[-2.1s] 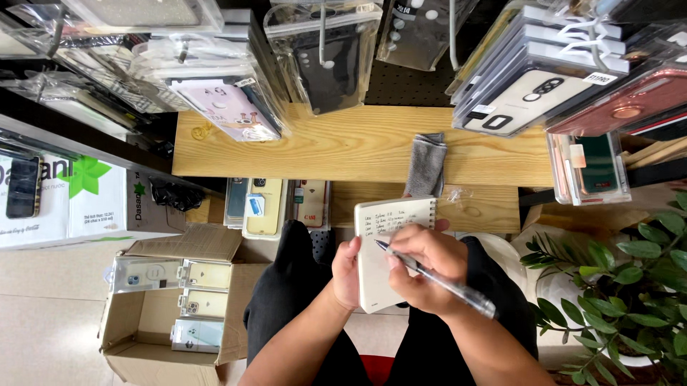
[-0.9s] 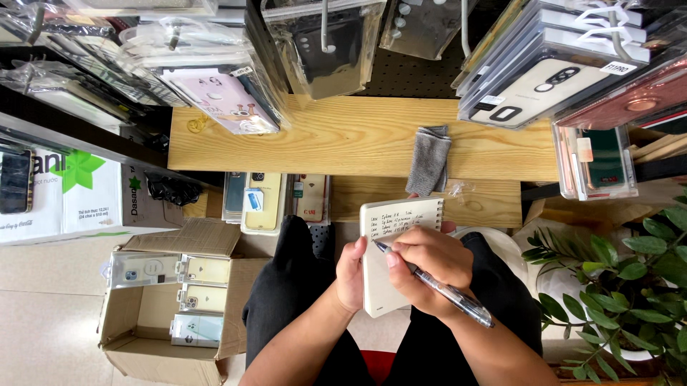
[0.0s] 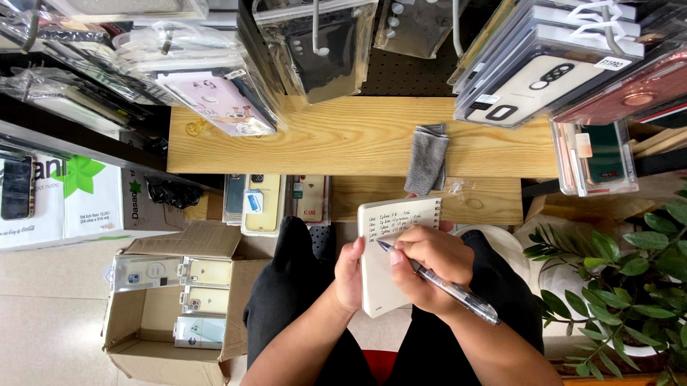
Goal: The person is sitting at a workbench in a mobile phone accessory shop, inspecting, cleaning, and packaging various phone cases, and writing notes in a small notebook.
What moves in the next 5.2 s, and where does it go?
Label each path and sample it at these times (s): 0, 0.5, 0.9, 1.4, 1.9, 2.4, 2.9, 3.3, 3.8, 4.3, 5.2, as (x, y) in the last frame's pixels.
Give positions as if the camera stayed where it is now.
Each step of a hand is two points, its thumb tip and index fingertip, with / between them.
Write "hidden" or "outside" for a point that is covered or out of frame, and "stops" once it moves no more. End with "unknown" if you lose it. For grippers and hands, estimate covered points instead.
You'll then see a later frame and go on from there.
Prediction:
clear ballpoint pen: (438, 282) (437, 280) (437, 279) (439, 280) (442, 279) (444, 278) (446, 278) (447, 278) (445, 276) (451, 274) (454, 272)
left hand: (356, 221)/(406, 232) (354, 222)/(406, 225) (353, 218)/(408, 226) (352, 222)/(407, 226) (352, 222)/(406, 224) (351, 224)/(406, 224) (351, 225)/(406, 222) (351, 225)/(406, 222) (346, 216)/(406, 215) (351, 219)/(410, 215) (354, 236)/(407, 200)
right hand: (394, 245)/(405, 263) (393, 244)/(403, 259) (394, 245)/(401, 258) (394, 242)/(404, 260) (396, 242)/(406, 258) (398, 240)/(409, 258) (400, 237)/(412, 260) (404, 236)/(418, 261) (401, 236)/(414, 258) (407, 235)/(418, 257) (411, 231)/(420, 254)

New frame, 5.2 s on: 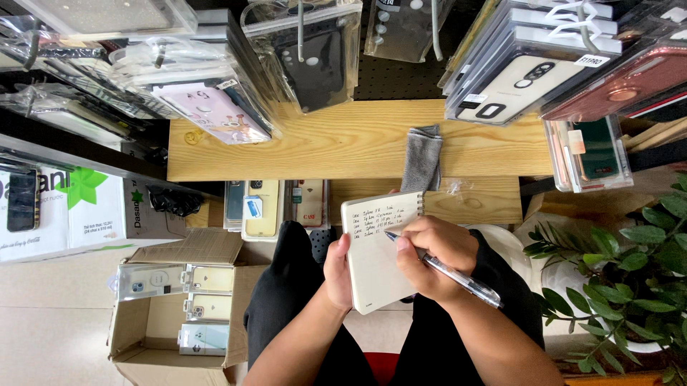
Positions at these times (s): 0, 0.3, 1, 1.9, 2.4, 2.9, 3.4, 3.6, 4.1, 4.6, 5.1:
small white spiral notebook: (384, 251) (383, 250) (381, 249) (381, 250) (378, 243) (364, 222) (433, 162) (473, 144) stops
clear ballpoint pen: (443, 269) (441, 266) (445, 265) (449, 261) (461, 242) (408, 212) (467, 162) (502, 139) (494, 145) (493, 132) (474, 144)
left hand: (346, 238)/(398, 201) (338, 222)/(392, 203) (335, 221)/(393, 215) (337, 226)/(391, 204) (336, 217)/(391, 197) (328, 198)/(370, 190) (400, 208)/(387, 190) (423, 248)/(415, 223) (422, 269)/(420, 240) (421, 276)/(419, 245) (410, 287)/(409, 296)
right hand: (400, 231)/(411, 252) (401, 228)/(412, 250) (402, 228)/(414, 252) (404, 225)/(418, 249) (432, 214)/(426, 197) (402, 191)/(402, 207) (450, 163)/(455, 150) (491, 138)/(502, 131) (513, 132)/(522, 115) (485, 142)/(495, 123) (354, 223)/(355, 228)

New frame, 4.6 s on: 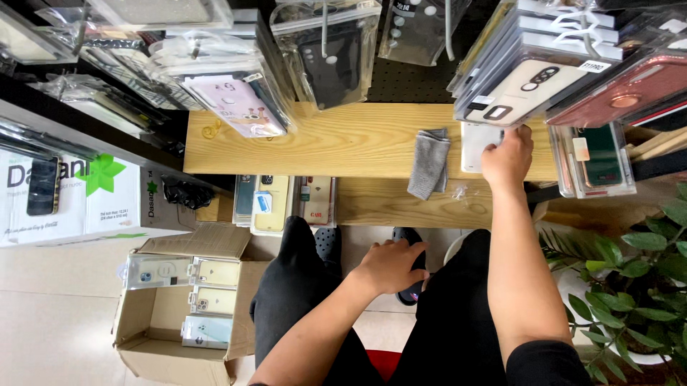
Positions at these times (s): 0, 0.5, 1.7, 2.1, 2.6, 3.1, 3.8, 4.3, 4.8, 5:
clear ballpoint pen: (500, 137) (483, 148) stops
gray cleaning cloth: (429, 163) (429, 163) (429, 163) (429, 163) (429, 163) (429, 163) (429, 163) (425, 162) (431, 157) (418, 177)
boxed red-rimmed cream phone case: (317, 199) (317, 199) (337, 207) (373, 151) (367, 162) (374, 183) (355, 201) stops
left hand: (426, 272)/(425, 243) (416, 281)/(413, 290) (421, 224)/(416, 211) (315, 158)/(317, 142) (379, 184)/(332, 139) (347, 181)/(360, 163) (313, 178)/(364, 156) (321, 176)/(366, 155) (324, 172)/(363, 157) (327, 173)/(363, 157)
right hand: (493, 147)/(503, 128) (363, 219)/(363, 224) (353, 217)/(357, 211) (397, 189)/(395, 175) (380, 199)/(384, 190) (388, 211)/(383, 190) (421, 172)/(434, 168) (426, 160)/(443, 151) (440, 160)/(445, 153) (439, 166)/(437, 157)

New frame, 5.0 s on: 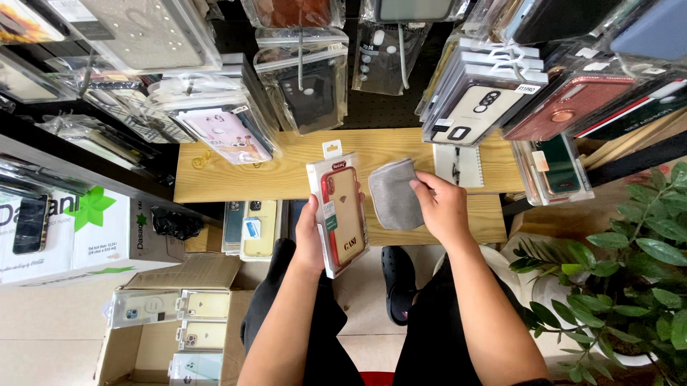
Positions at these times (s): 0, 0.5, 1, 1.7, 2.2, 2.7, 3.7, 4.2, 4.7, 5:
gray cleaning cloth: (396, 194) (400, 200) (397, 209) (368, 201) (349, 266) (402, 224) (348, 289) (416, 260) (356, 237) (356, 285)
boxed red-rimmed cream phone case: (340, 214) (338, 214) (362, 225) (366, 249) (339, 220) (359, 232) (342, 226) (349, 233) (358, 240) (342, 231)
left hand: (312, 194)/(345, 178) (310, 195)/(344, 179) (343, 203)/(363, 183) (325, 210)/(371, 201) (304, 213)/(355, 189) (352, 220)/(356, 183) (321, 208)/(349, 194) (313, 208)/(366, 196) (313, 198)/(376, 201) (297, 210)/(358, 195)
right hand: (414, 183)/(412, 175) (421, 186)/(418, 182) (400, 189)/(407, 175) (339, 247)/(345, 192) (329, 299)/(327, 261) (405, 232)/(392, 200) (344, 311)/(335, 283) (431, 273)/(416, 242) (332, 277)/(326, 238) (339, 327)/(330, 292)

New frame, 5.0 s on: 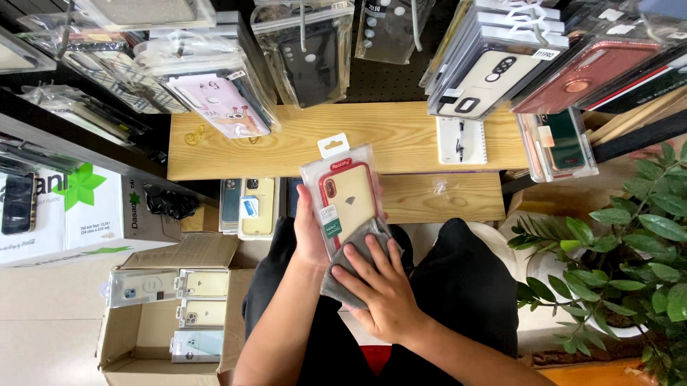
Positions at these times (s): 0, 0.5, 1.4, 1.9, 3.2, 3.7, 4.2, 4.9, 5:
gray cleaning cloth: (360, 263) (422, 234) (370, 240) (415, 260) (401, 271) (400, 190) (395, 243) (408, 232) (404, 234)
boxed red-rimmed cream phone case: (347, 208) (355, 210) (341, 206) (332, 201) (327, 198) (365, 221) (334, 201) (336, 186) (336, 188)
left hand: (299, 186)/(363, 171) (317, 192)/(369, 168) (294, 185)/(349, 162) (278, 184)/(345, 156) (267, 179)/(337, 153) (337, 196)/(356, 184) (294, 175)/(322, 163) (296, 181)/(328, 153) (303, 184)/(336, 156)
right hand: (343, 305)/(333, 271) (441, 244)/(418, 242) (357, 269)/(357, 235) (443, 256)/(427, 241) (423, 259)/(409, 251) (402, 197)/(403, 153) (397, 243)/(387, 216) (426, 223)/(409, 226) (419, 222)/(405, 222)

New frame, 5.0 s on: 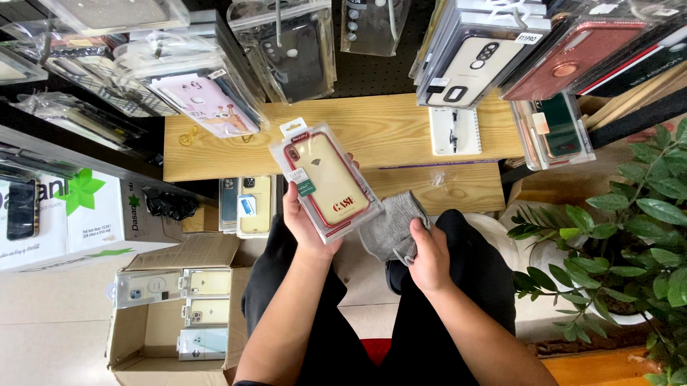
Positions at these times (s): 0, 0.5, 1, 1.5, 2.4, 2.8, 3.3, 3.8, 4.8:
gray cleaning cloth: (394, 227) (357, 239) (383, 222) (376, 240) (392, 227) (382, 240) (372, 188) (356, 215) (357, 192)
boxed red-rimmed cream phone case: (325, 183) (327, 193) (312, 192) (310, 194) (337, 180) (317, 196) (357, 229) stops
left hand: (291, 180)/(325, 151) (304, 189)/(332, 178) (300, 202)/(306, 169) (313, 208)/(297, 174) (318, 188)/(293, 153) (315, 184)/(278, 150) (338, 215)/(362, 185) (302, 194)/(368, 178) (330, 203)/(358, 182)
right hand: (409, 214)/(395, 215) (347, 277)/(348, 240) (390, 228)/(382, 226) (383, 250)/(370, 225) (389, 215)/(391, 208) (394, 227)/(387, 218) (381, 212)/(368, 168) (327, 253)/(322, 212) (324, 236)/(312, 196)

